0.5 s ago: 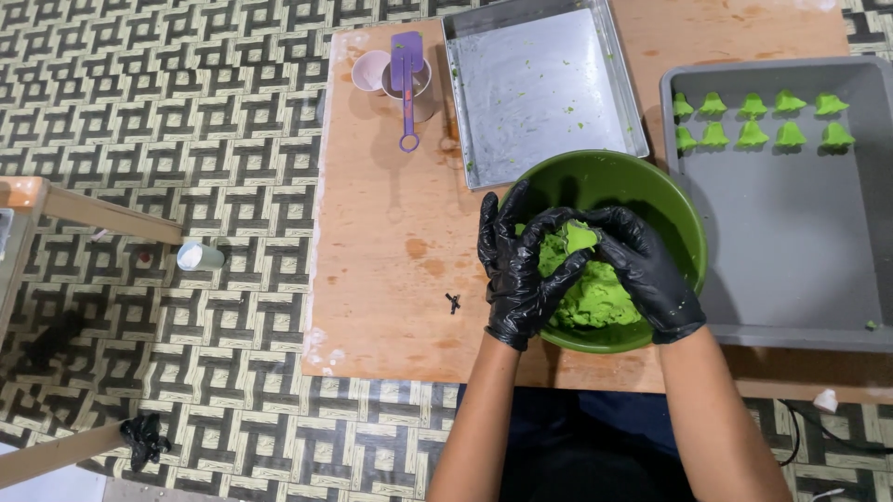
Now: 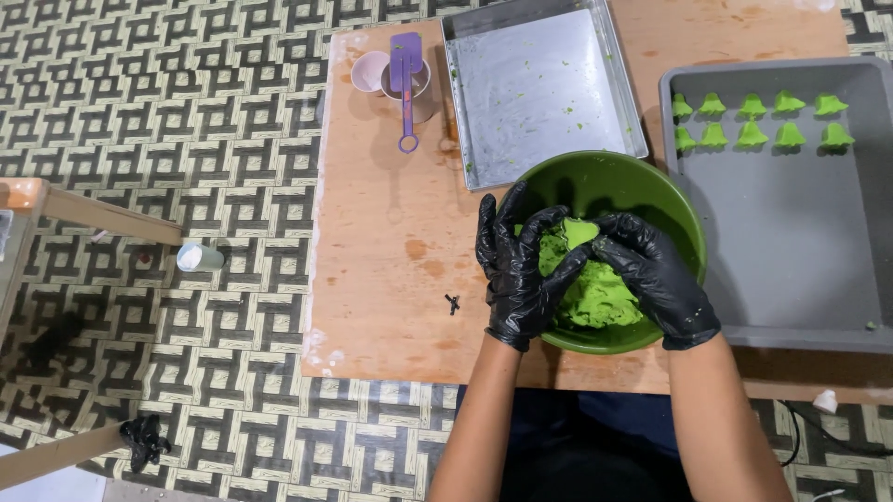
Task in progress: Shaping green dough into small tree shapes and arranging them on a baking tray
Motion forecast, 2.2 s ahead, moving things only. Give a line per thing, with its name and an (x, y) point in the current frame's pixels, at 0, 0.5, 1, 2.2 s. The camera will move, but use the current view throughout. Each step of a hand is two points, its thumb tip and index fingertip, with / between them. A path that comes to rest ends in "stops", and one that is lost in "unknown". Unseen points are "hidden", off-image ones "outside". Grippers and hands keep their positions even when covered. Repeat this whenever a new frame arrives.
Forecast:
right hand: (594, 239)/(595, 218) (593, 235)/(595, 217) (587, 232)/(583, 204) (588, 242)/(580, 215)

